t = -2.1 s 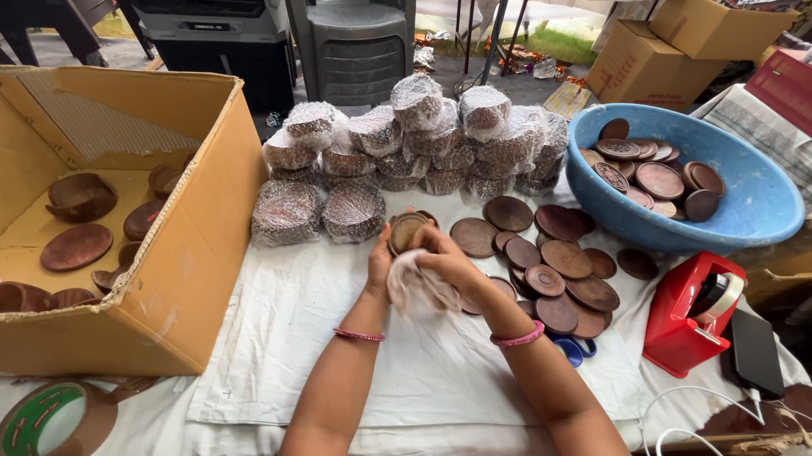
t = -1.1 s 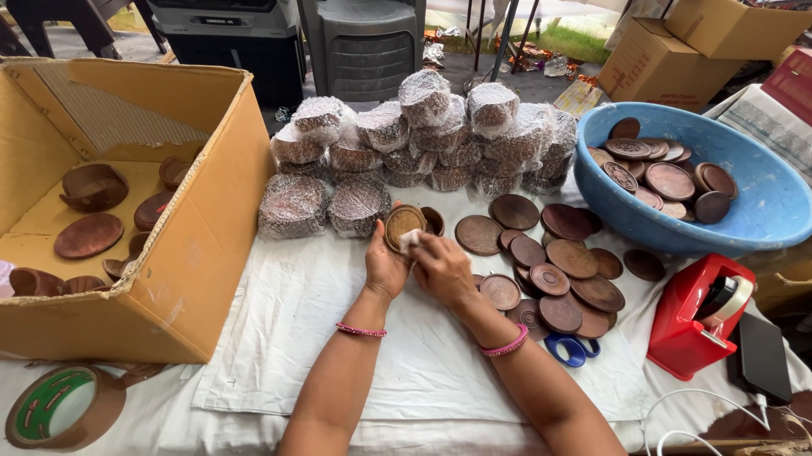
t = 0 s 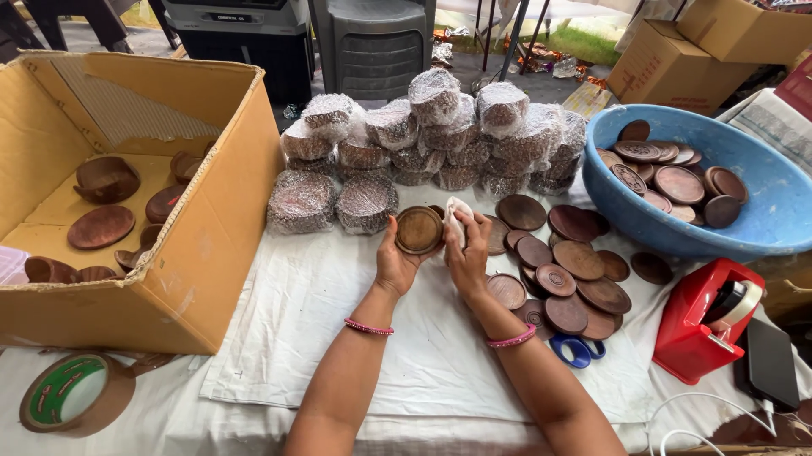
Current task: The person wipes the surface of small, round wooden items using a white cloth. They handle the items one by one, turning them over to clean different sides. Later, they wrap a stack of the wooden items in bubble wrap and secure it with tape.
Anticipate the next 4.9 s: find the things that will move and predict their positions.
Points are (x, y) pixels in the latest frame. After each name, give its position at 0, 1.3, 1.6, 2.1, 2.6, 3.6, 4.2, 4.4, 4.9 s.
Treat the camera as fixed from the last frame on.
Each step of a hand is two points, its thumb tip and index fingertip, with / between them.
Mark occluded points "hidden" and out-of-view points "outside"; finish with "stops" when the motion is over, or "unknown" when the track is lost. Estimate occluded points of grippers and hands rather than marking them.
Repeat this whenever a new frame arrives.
white cloth: (455, 218) (443, 215) (441, 226) (432, 219) (431, 228) (485, 212) (565, 214) (550, 264) (515, 202)
light brown wooden coaster: (419, 231) (407, 226) (421, 229) (414, 237) (392, 227) (417, 226) (428, 223) (429, 223) (417, 221)
reddish ringed wooden coaster: (556, 280) (556, 280) (556, 280) (556, 280) (556, 280) (556, 280) (556, 280) (533, 273) (477, 257)
left hand: (388, 216)/(422, 211) (371, 216)/(407, 207) (392, 217)/(418, 207) (389, 216)/(422, 202) (382, 222)/(379, 204) (437, 248)/(423, 216) (436, 252)/(428, 227) (442, 247)/(436, 219) (455, 248)/(456, 234)
right hand: (451, 226)/(457, 213) (435, 235)/(442, 218) (438, 239)/(437, 225) (425, 241)/(429, 216) (433, 247)/(433, 234) (492, 221)/(486, 211) (565, 230)/(555, 220) (552, 262)/(549, 246) (514, 218)/(522, 204)

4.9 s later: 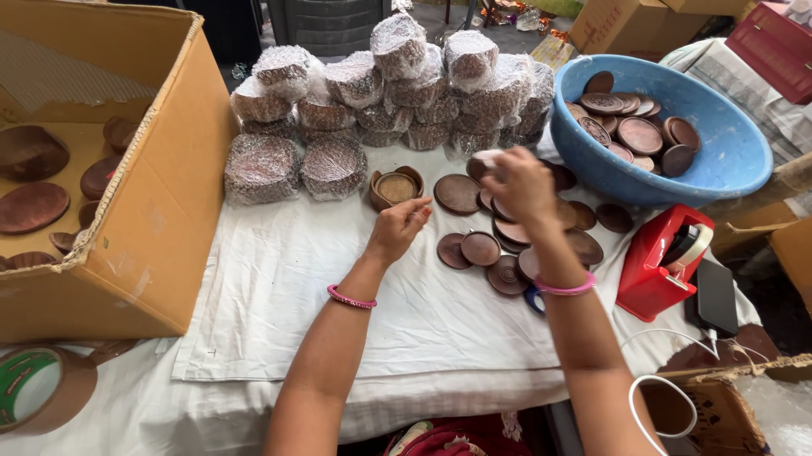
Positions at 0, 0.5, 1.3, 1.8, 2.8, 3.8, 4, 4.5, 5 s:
white cloth: (488, 160) (403, 180) (392, 202) (392, 215) (406, 193) (404, 206) (390, 219) (394, 218) (410, 204)
reddish ringed wooden coaster: (451, 219) (391, 205) (389, 210) (382, 203) (392, 211) (385, 212) (386, 206) (381, 207) (392, 214)
left hand: (428, 212)/(429, 197) (375, 190)/(396, 175) (367, 185)/(403, 176) (363, 186)/(386, 173) (383, 194)/(408, 177) (357, 191)/(387, 184) (361, 192)/(390, 185) (356, 191)/(383, 182) (375, 197)/(397, 186)
right hand: (487, 177)/(495, 162) (400, 211)/(402, 190) (394, 232)/(389, 210) (400, 245)/(392, 226) (407, 221)/(399, 200) (408, 232)/(402, 214) (401, 248)/(387, 231) (403, 243)/(393, 229) (414, 232)/(407, 214)

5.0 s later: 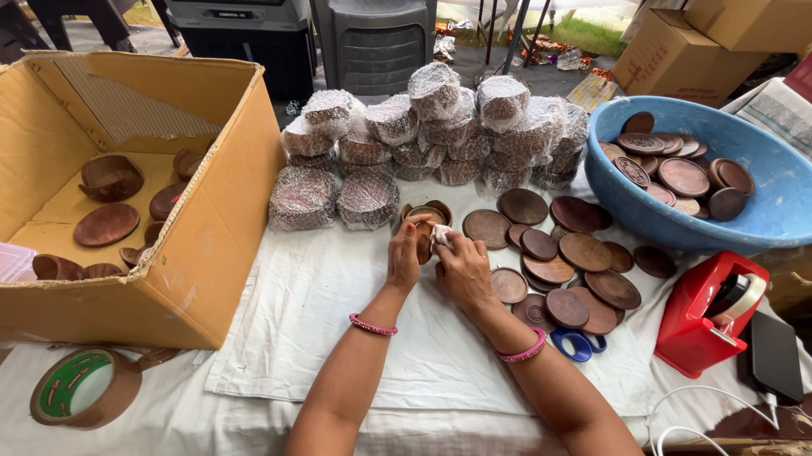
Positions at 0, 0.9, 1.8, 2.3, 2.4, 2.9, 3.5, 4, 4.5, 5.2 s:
white cloth: (440, 234) (438, 233) (439, 228) (431, 240) (438, 230) (427, 244) (426, 247) (438, 232) (425, 249) (435, 237)
left hand: (407, 225)/(429, 216) (391, 220)/(427, 221) (416, 229)/(434, 220) (383, 221)/(415, 213) (394, 224)/(425, 217) (392, 222)/(415, 216) (395, 227)/(414, 215) (408, 226)/(429, 221) (402, 222)/(430, 223) (412, 226)/(436, 229)
right hand: (443, 261)/(437, 243) (440, 257)/(432, 242) (440, 254)/(433, 233) (436, 269)/(424, 252) (440, 259)/(432, 240) (435, 268)/(427, 252) (434, 269)/(425, 253) (441, 256)/(434, 235) (433, 273)/(419, 260) (437, 261)/(426, 245)

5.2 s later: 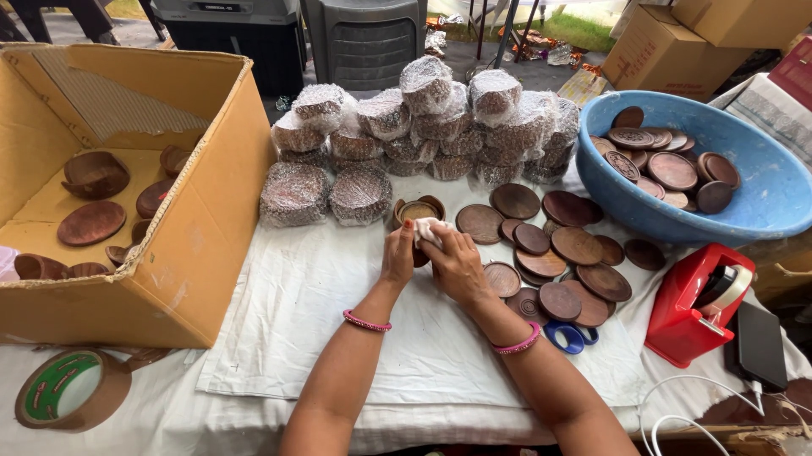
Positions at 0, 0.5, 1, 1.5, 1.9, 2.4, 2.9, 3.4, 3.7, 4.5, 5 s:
white cloth: (429, 231) (419, 236) (423, 240) (430, 225) (430, 232) (436, 217) (423, 232) (437, 224) (419, 242) (412, 238) (405, 256)
reddish ringed wooden coaster: (419, 250) (415, 229) (417, 234) (415, 243) (408, 234) (420, 233) (418, 232) (416, 232) (413, 226) (404, 239) (402, 233)
left hand: (406, 220)/(430, 223) (396, 218)/(423, 216) (400, 221)/(428, 221) (392, 215)/(426, 219) (381, 213)/(411, 209) (407, 214)/(434, 204) (411, 217)/(431, 212) (399, 215)/(422, 206) (391, 212)/(413, 201) (380, 211)/(427, 200) (388, 220)/(408, 198)
right hand: (431, 255)/(421, 239) (426, 266)/(412, 250) (427, 265)/(415, 250) (435, 251)/(425, 231) (433, 257)/(426, 242) (428, 243)/(428, 221) (428, 261)/(422, 242) (439, 251)/(434, 229) (426, 257)/(417, 246) (410, 263)/(413, 239) (420, 270)/(407, 256)

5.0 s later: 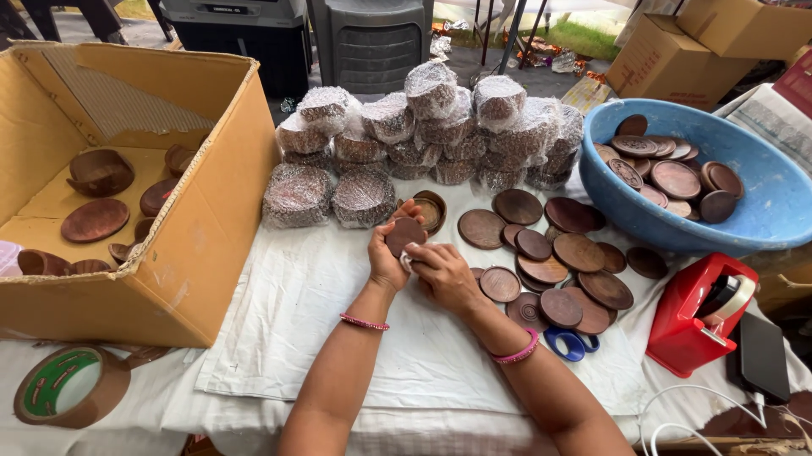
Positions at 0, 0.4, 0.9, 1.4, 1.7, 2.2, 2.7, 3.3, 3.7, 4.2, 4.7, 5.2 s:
white cloth: (407, 260) (409, 247) (416, 240) (410, 252) (446, 237) (433, 209) (468, 227) (512, 250) (430, 219) (423, 229) (428, 238) (429, 235)
reddish ringed wooden coaster: (405, 237) (408, 236) (427, 231) (424, 234) (417, 229) (418, 216) stops
dark brown wooden coaster: (533, 244) (533, 244) (533, 244) (533, 244) (533, 244) (533, 244) (510, 240) (483, 235) (424, 240) (415, 250) (415, 236) (421, 244)
left hand: (391, 223)/(411, 202) (399, 221)/(420, 209) (401, 217)/(430, 209) (402, 222)/(424, 208) (410, 223)/(409, 210) (424, 235)/(408, 207) (427, 238)/(411, 223) (445, 245)/(438, 221) (414, 222)/(439, 210) (397, 217)/(437, 212) (397, 219)/(423, 208) (410, 224)/(435, 215)
right hand: (422, 274)/(409, 259) (421, 271)/(413, 249) (428, 259)/(420, 241) (425, 271)/(413, 255) (437, 240)/(443, 225) (436, 217)/(429, 208) (506, 214)/(501, 207) (491, 233)/(494, 220) (437, 251)/(432, 222) (421, 256)/(414, 234) (431, 263)/(428, 242) (435, 269)/(423, 247)

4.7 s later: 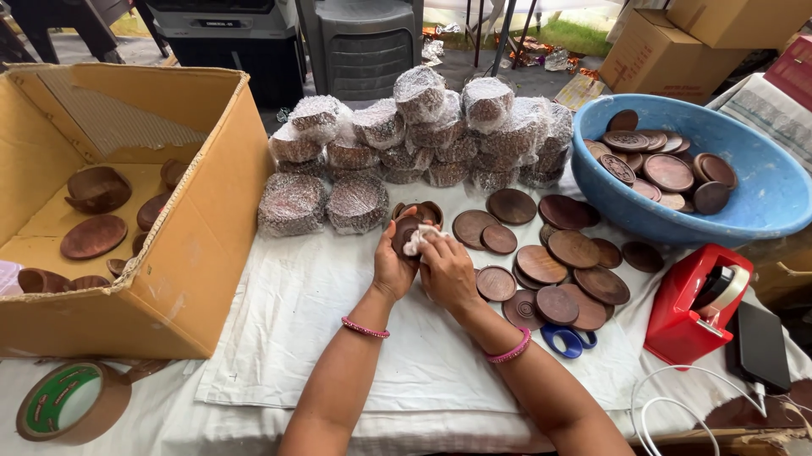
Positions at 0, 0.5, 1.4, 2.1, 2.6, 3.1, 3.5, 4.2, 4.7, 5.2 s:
white cloth: (421, 238) (421, 236) (424, 238) (423, 247) (415, 264) (426, 247) (428, 242) (439, 241) (430, 233) (434, 243)
left hand: (390, 221)/(415, 209) (403, 225)/(428, 215) (389, 222)/(416, 213) (390, 222)/(417, 214) (386, 224)/(411, 216) (395, 225)/(419, 218) (402, 223)/(434, 220) (395, 222)/(421, 212) stops
right hand: (424, 263)/(421, 243) (429, 268)/(416, 247) (430, 261)/(424, 249) (429, 267)/(424, 254) (427, 276)/(420, 269) (436, 265)/(429, 257) (425, 267)/(418, 254) (434, 255)/(428, 241) (439, 255)/(431, 224) (425, 274)/(409, 249)

